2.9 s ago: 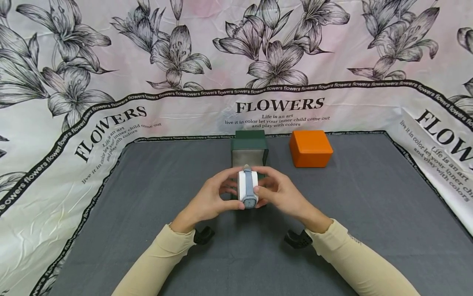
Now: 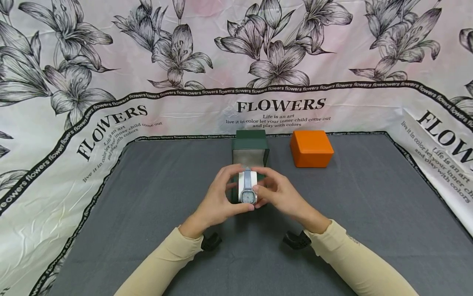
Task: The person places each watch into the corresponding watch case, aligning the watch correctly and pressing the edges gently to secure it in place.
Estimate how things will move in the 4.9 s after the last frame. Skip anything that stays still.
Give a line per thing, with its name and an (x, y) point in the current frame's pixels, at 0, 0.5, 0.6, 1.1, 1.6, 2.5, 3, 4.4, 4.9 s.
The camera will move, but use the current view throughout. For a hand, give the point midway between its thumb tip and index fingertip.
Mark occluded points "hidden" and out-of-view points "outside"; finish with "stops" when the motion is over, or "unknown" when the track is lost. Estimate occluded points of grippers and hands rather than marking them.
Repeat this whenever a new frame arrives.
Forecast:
blue-strapped wristwatch: (248, 194) (246, 195) (245, 195) (241, 194) (243, 190) (242, 184) (244, 180) stops

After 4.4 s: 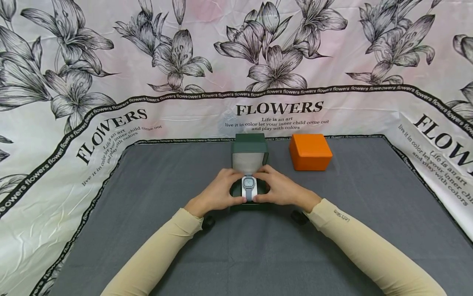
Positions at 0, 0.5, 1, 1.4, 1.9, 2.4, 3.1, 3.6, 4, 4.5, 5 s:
green watch case: (249, 170) (249, 170) (250, 175) (250, 176) (250, 177) (251, 180) (250, 184) (251, 183) (251, 183) (251, 181) (234, 174)
left hand: (252, 187) (252, 185) (245, 187) (242, 193) (241, 194) (242, 194) (243, 195) (244, 195) (244, 195) (243, 191) (227, 184)
right hand: (257, 187) (257, 187) (268, 166) (267, 146) (267, 150) (269, 163) (269, 187) (270, 191) (272, 186) (269, 185) (252, 176)

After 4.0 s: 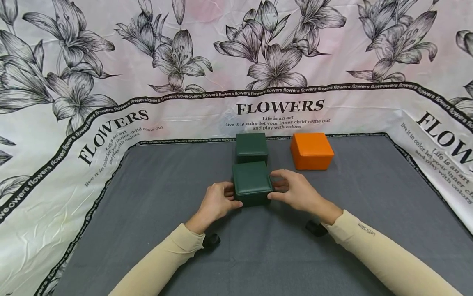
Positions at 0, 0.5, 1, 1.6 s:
green watch case: (252, 183) (252, 182) (234, 176) (215, 171)
left hand: (245, 194) (244, 191) (228, 184) (211, 178)
right hand: (273, 186) (270, 184) (253, 176) (234, 171)

